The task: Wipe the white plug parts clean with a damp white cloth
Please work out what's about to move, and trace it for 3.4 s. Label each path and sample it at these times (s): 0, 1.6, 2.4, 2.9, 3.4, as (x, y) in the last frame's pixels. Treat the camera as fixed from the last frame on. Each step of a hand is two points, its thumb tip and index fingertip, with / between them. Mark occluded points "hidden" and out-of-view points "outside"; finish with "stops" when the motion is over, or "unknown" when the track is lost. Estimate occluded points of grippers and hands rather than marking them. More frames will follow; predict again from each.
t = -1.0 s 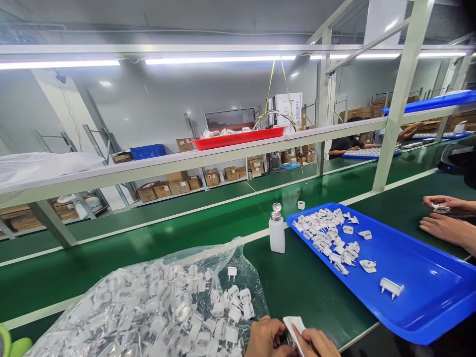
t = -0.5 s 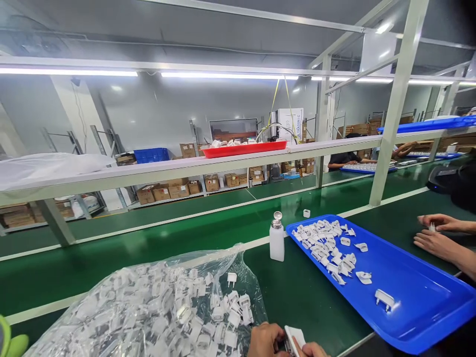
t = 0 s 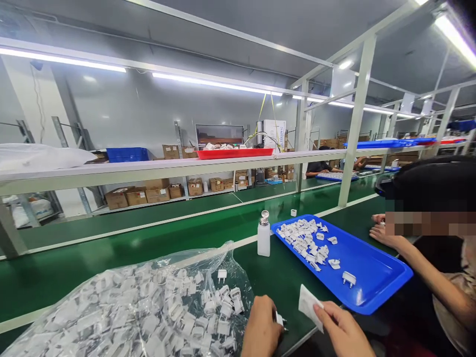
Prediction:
white cloth: (309, 305) hidden hidden outside outside
white two-pin plug part: (280, 320) (292, 348) outside outside outside
left hand: (278, 321)/(278, 306) (286, 337)/outside outside outside outside/(304, 355)

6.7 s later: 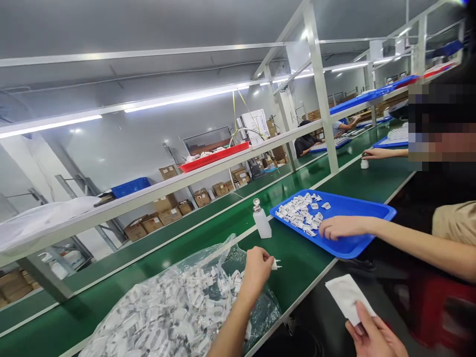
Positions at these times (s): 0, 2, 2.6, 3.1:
white cloth: (348, 297) (309, 298) (295, 279) (295, 277)
white two-pin plug part: (274, 264) (296, 276) (291, 274) (294, 277)
left hand: (273, 257)/(271, 262) (281, 288)/(294, 283) (283, 288)/(296, 285) (282, 288)/(294, 288)
right hand: (353, 304)/(354, 308) (318, 301)/(310, 285) (301, 293)/(291, 272) (301, 291)/(290, 274)

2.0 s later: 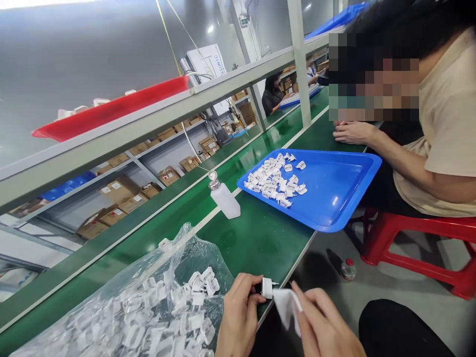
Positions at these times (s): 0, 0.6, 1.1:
white cloth: (286, 306) (267, 279) (267, 278)
right hand: (299, 311)/(287, 283) (275, 297)/(261, 272) (276, 298)/(260, 275)

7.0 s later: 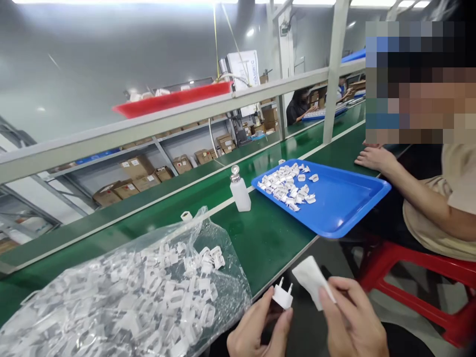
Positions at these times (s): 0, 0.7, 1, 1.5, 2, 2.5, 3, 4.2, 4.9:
white cloth: (312, 280) (343, 236) (309, 233) (257, 209) (264, 212) (258, 216) (262, 212) stops
right hand: (319, 297)/(314, 295) (357, 231)/(332, 231) (308, 218)/(300, 203) (265, 212)/(264, 212) (267, 205)/(268, 205) (256, 211)/(257, 210) (267, 206)/(264, 205) (268, 202)/(262, 202) (269, 202)/(263, 202)

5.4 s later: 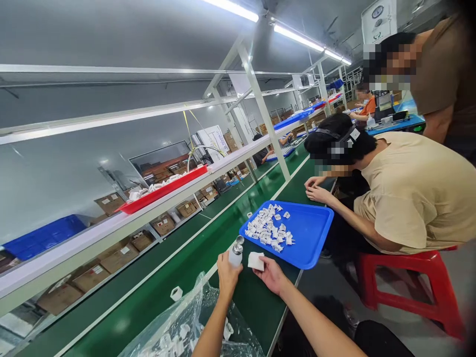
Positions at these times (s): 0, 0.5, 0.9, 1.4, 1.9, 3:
white cloth: (256, 261) (258, 262) (260, 264) (260, 266) (272, 280) (266, 318)
white dispenser bottle with metal cap: (234, 257) (228, 248) (231, 253) stops
left hand: (237, 263)/(232, 252) (233, 246)/(227, 246) (221, 279)/(218, 263) (229, 333)/(237, 323) (265, 328)/(258, 305) (258, 332)/(262, 309)

